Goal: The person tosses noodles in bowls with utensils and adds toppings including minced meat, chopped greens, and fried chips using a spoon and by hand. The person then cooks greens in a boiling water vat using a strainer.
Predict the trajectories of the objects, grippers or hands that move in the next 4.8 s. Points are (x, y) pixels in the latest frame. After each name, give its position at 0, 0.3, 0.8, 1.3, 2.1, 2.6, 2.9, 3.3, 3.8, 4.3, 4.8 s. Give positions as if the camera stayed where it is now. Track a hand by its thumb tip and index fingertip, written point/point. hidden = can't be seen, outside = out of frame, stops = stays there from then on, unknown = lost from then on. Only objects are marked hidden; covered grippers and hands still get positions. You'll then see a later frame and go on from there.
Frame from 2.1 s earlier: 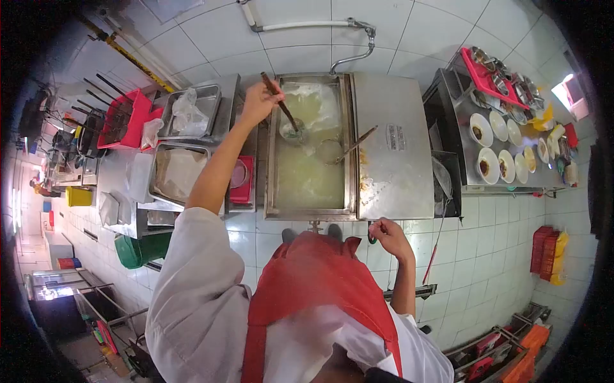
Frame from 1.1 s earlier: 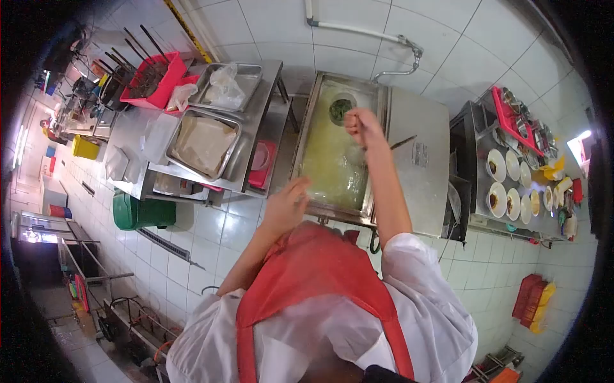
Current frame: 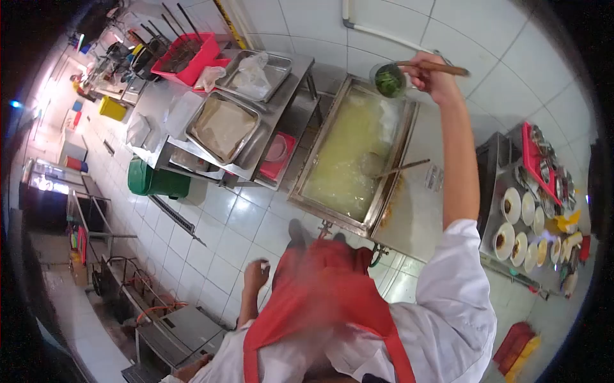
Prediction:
wooden-handled metal strainer basket: (391, 79) (383, 94) (370, 122) (396, 267) (586, 238) (575, 190) (576, 187) (582, 195) hidden hidden (591, 199)
metal tongs: hidden hidden hidden hidden hidden (569, 196) (569, 196) (569, 196) (569, 195) (569, 196) (584, 234)
portion of blanched leafy greens: (388, 82) (384, 95) (369, 118) (378, 236) (581, 221) (569, 199) stops
left hand: (269, 264)/(267, 260) (280, 300)/(280, 300) (296, 339)/(298, 337) (324, 353)/(321, 349) (424, 312)/(421, 311) (469, 316)/(464, 317) (528, 279)/(525, 278) (567, 217)/(564, 217) unknown
right hand: (413, 58)/(415, 67) (394, 64)/(394, 71) (369, 75)/(367, 83) (452, 226)/(441, 232) (580, 247)/(578, 249) (556, 224)/(557, 224) (557, 220)/(558, 219) (563, 224)/(565, 224) (574, 205)/(574, 205) (572, 205)/(573, 204) (587, 232)/(586, 231)

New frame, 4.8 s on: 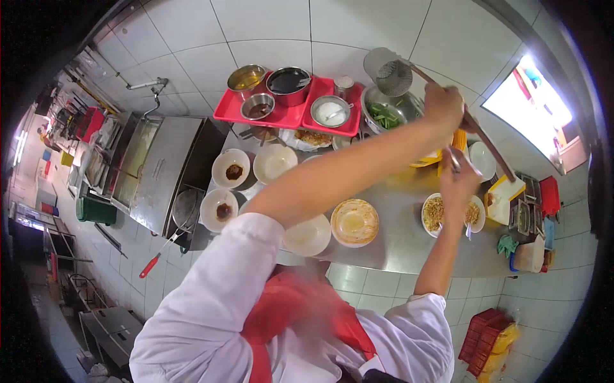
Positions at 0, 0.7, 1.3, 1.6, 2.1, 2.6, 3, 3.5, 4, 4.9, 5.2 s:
wooden-handled metal strainer basket: (390, 71) (400, 91) (435, 100) (447, 99) (448, 99) (452, 99) (443, 90) (442, 69) (254, 83) (90, 248) (104, 197)
metal tongs: (453, 159) (414, 110) (442, 115) (438, 111) (433, 110) (432, 111) (430, 110) (390, 136) (384, 147) hidden hidden
left hand: (454, 89)/(454, 95) (450, 108)/(459, 114) (451, 127)/(447, 147) (436, 132)/(420, 153) (419, 136)/(415, 145) (414, 132)/(416, 141) (407, 123)/(402, 135) (408, 114)/(405, 118) (188, 75)/(173, 103) (107, 259)/(112, 260) (123, 292)/(127, 293)
right hand: (448, 150)/(452, 149) (427, 121)/(437, 127) (440, 125)/(439, 127) (441, 120)/(444, 128) (436, 121)/(437, 129) (432, 119)/(434, 127) (433, 125)/(434, 132) (410, 130)/(415, 136) (401, 125)/(418, 131) (112, 262)/(115, 257) (114, 216)/(117, 215)

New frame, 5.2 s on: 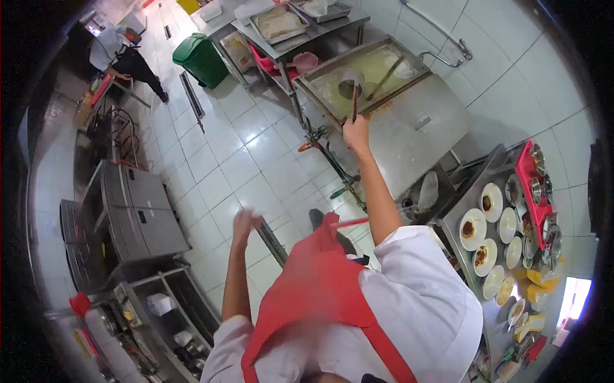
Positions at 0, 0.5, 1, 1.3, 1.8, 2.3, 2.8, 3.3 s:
wooden-handled metal strainer basket: (351, 84) (341, 77) (340, 70) (356, 57) (378, 44) (379, 23) outside outside
left hand: (250, 212)/(254, 214) (212, 274)/(216, 275) (175, 172)/(178, 174) (184, 147)/(186, 151) (192, 107)/(193, 112) (203, 74)/(204, 79) (197, 75)/(198, 80) (192, 81)/(194, 85)
right hand: (349, 121)/(350, 122) (345, 115)/(348, 119) (339, 96)/(341, 102) (354, 78)/(353, 90) (344, 75)/(344, 83) (342, 50)/(343, 57) outside outside

